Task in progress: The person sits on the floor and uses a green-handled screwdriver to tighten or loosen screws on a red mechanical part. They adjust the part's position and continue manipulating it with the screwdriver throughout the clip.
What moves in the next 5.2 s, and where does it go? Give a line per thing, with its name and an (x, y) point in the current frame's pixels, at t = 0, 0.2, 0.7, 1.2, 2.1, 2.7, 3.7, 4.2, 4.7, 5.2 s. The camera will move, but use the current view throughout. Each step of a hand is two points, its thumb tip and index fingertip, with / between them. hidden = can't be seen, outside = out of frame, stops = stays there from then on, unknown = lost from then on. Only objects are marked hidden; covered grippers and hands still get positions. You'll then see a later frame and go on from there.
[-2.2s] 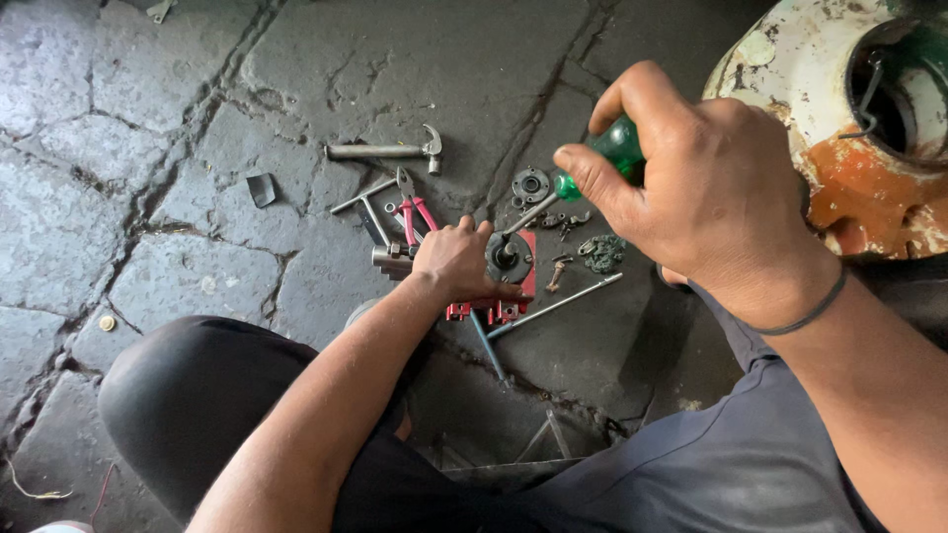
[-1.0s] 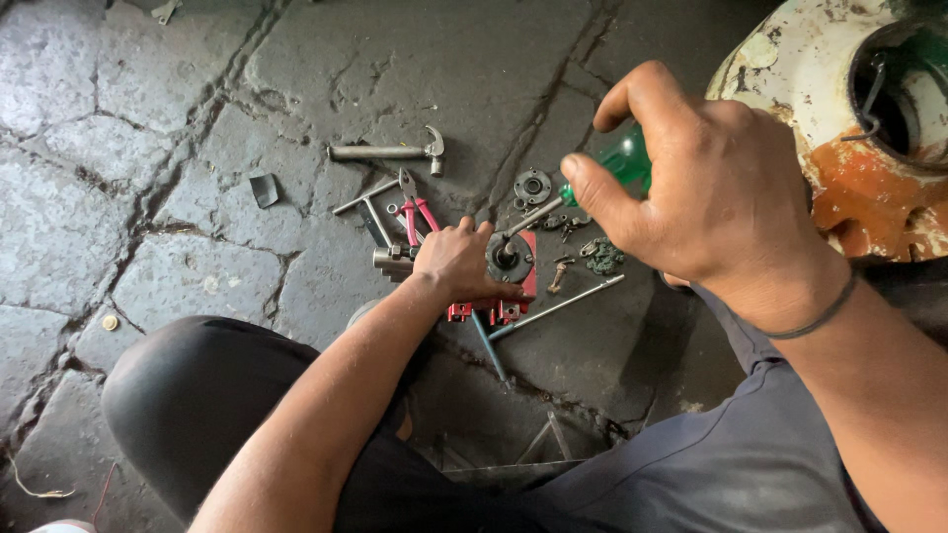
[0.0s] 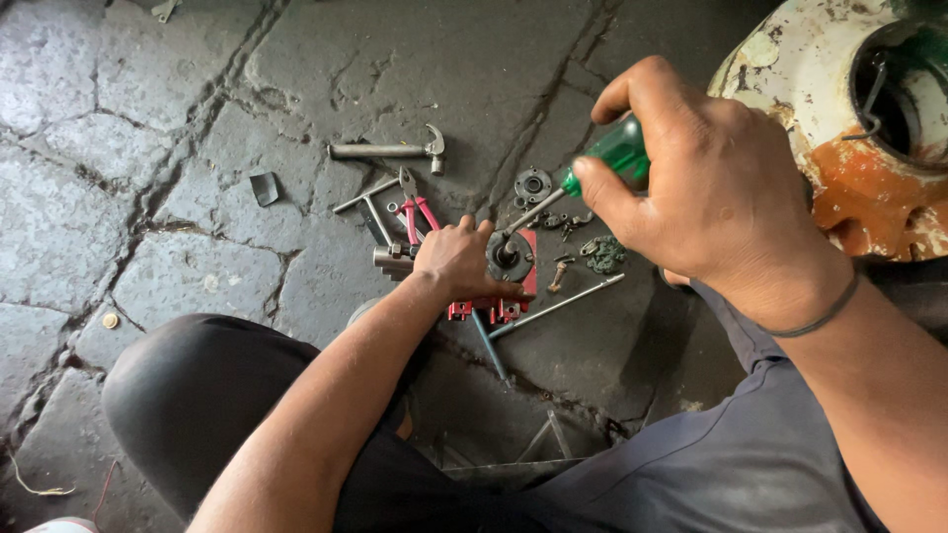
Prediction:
right hand: (574, 157)/(602, 110) (586, 149)/(619, 126) (590, 158)/(623, 128) (566, 170)/(615, 109) (590, 167)/(600, 108) (581, 164)/(606, 102) (595, 174)/(611, 101) (596, 166)/(609, 98) (600, 172)/(610, 110) (583, 171)/(614, 121)

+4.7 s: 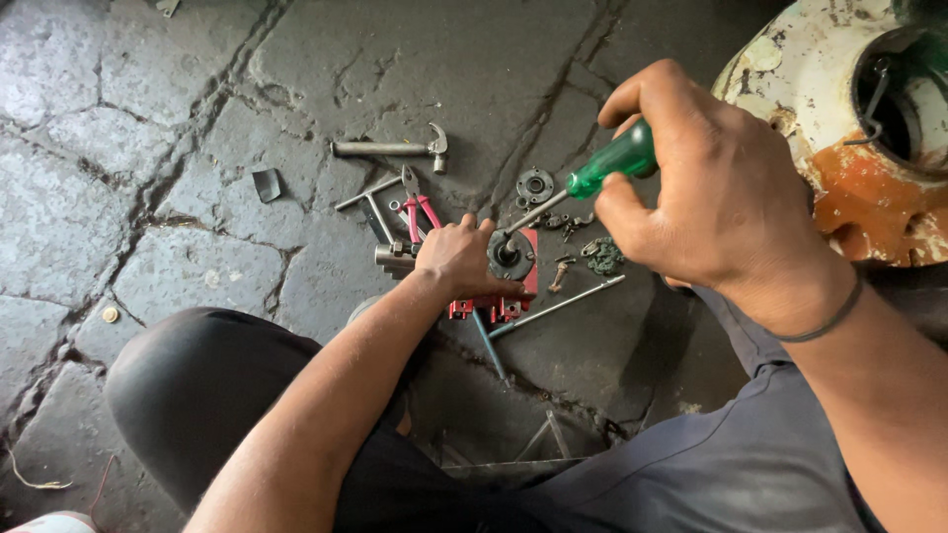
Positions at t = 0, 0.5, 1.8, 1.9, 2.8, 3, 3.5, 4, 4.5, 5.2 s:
green-handled screwdriver: (582, 184) (582, 190) (589, 188) (586, 188) (585, 193) (583, 193) (586, 193) (586, 195) (590, 199) (618, 171)
right hand: (607, 170)/(619, 107) (590, 168)/(622, 119) (612, 172)/(633, 121) (614, 179)/(624, 113) (604, 182)/(619, 116) (590, 177)/(623, 124) (590, 167)/(631, 109) (590, 167)/(632, 119) (607, 170)/(639, 139) (655, 150)/(695, 103)

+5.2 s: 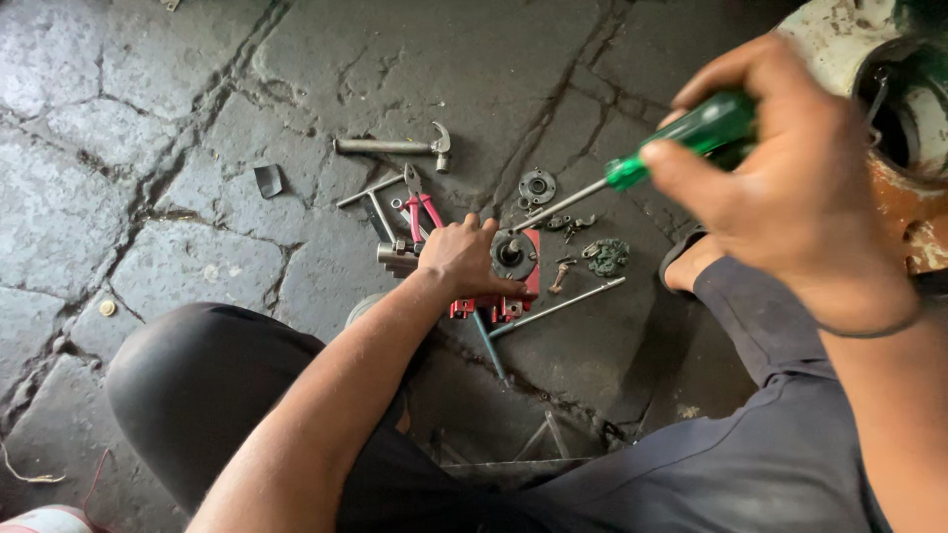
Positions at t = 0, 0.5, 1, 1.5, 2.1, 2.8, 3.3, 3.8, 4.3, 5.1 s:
green-handled screwdriver: (625, 173) (680, 158) (635, 239) (651, 235) (642, 191) (638, 188) (636, 189) (633, 201) (632, 198) (626, 203)
right hand: (663, 152)/(703, 106) (738, 111)/(777, 96) (678, 226)/(688, 232) (691, 220)/(710, 214) (659, 160)/(690, 112) (658, 159)/(687, 115) (654, 164)/(688, 114) (649, 201)/(672, 143) (650, 196)/(673, 134) (634, 179)/(657, 158)

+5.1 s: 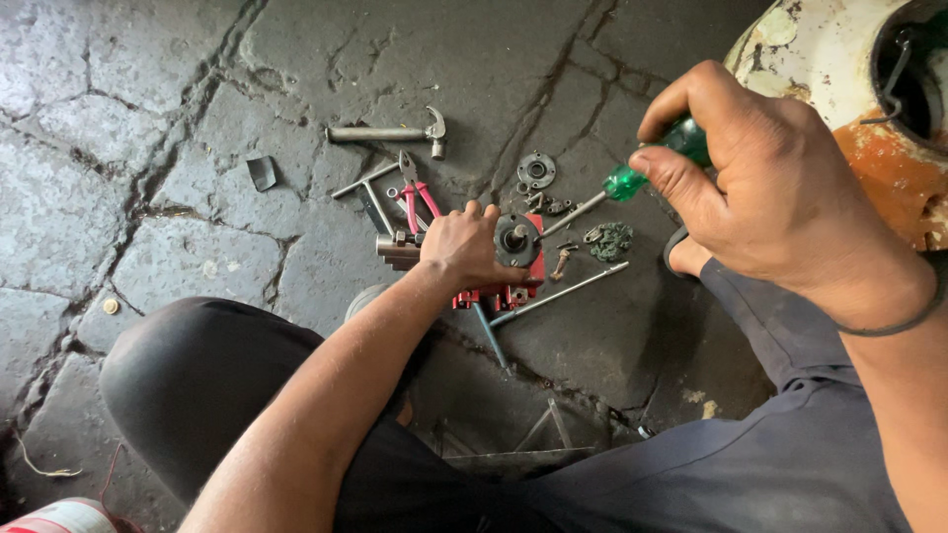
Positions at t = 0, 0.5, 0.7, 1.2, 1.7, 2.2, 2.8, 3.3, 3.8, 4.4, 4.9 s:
green-handled screwdriver: (625, 184) (634, 182) (629, 186) (599, 198) (609, 198) (629, 185) (608, 177) (623, 183) (633, 177) (616, 180) (614, 188)
right hand: (634, 157)/(657, 133) (682, 73)/(676, 123) (716, 64)/(703, 154) (630, 96)/(642, 182) (665, 71)/(676, 174) (635, 95)/(696, 105) (610, 145)/(627, 112) (632, 124)/(643, 107) (646, 111)/(683, 99) (622, 156)/(636, 113) (648, 181)/(630, 150)

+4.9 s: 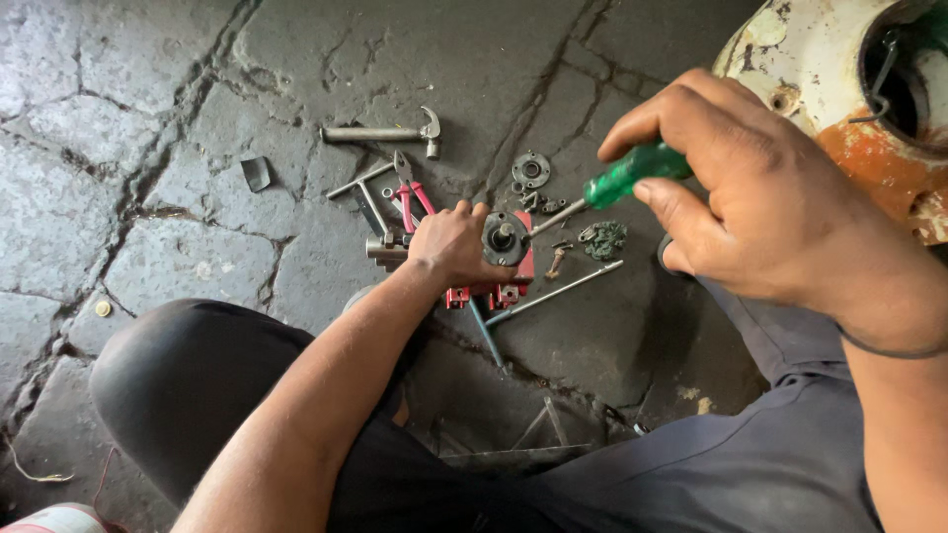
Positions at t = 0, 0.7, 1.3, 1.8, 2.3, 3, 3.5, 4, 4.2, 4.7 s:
green-handled screwdriver: (603, 191) (606, 188) (611, 186) (610, 192) (611, 189) (619, 181) stops
right hand: (636, 184)/(618, 153) (624, 172)/(645, 110) (632, 166)/(653, 143) (628, 167)/(644, 115) (628, 188)/(639, 129) (631, 156)/(676, 111) (641, 152)/(679, 114) (633, 162)/(665, 106) (644, 164)/(659, 126) (644, 160)/(663, 116)

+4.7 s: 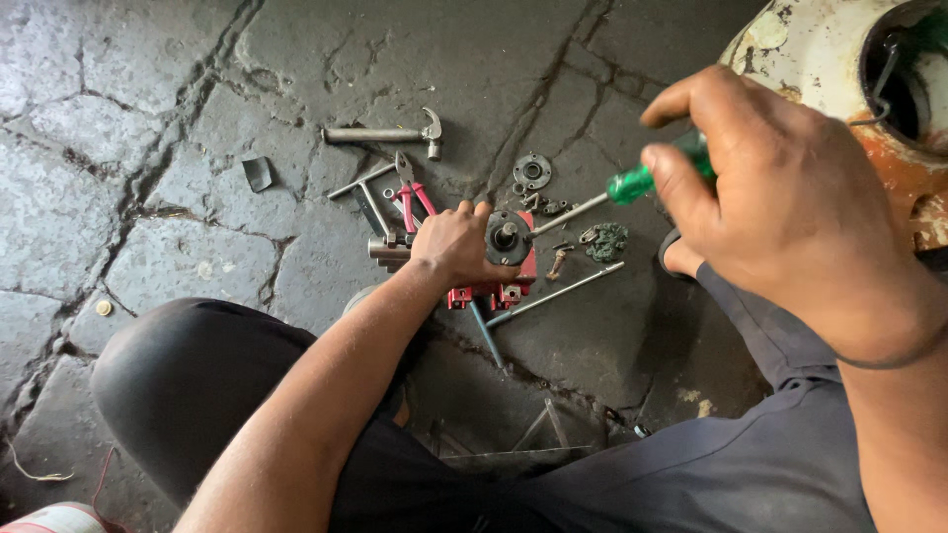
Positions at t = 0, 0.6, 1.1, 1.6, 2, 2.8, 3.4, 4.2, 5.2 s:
green-handled screwdriver: (625, 188) (616, 188) (616, 191) (609, 191) (609, 184) (608, 180) (606, 172) (618, 162) (620, 169)
right hand: (648, 160)/(667, 116) (648, 171)/(659, 124) (643, 169)/(658, 124) (628, 181)/(641, 122) (631, 146)/(648, 128) (621, 146)/(647, 82) (627, 140)/(642, 82) (629, 120)/(659, 91) (636, 121)/(664, 112)

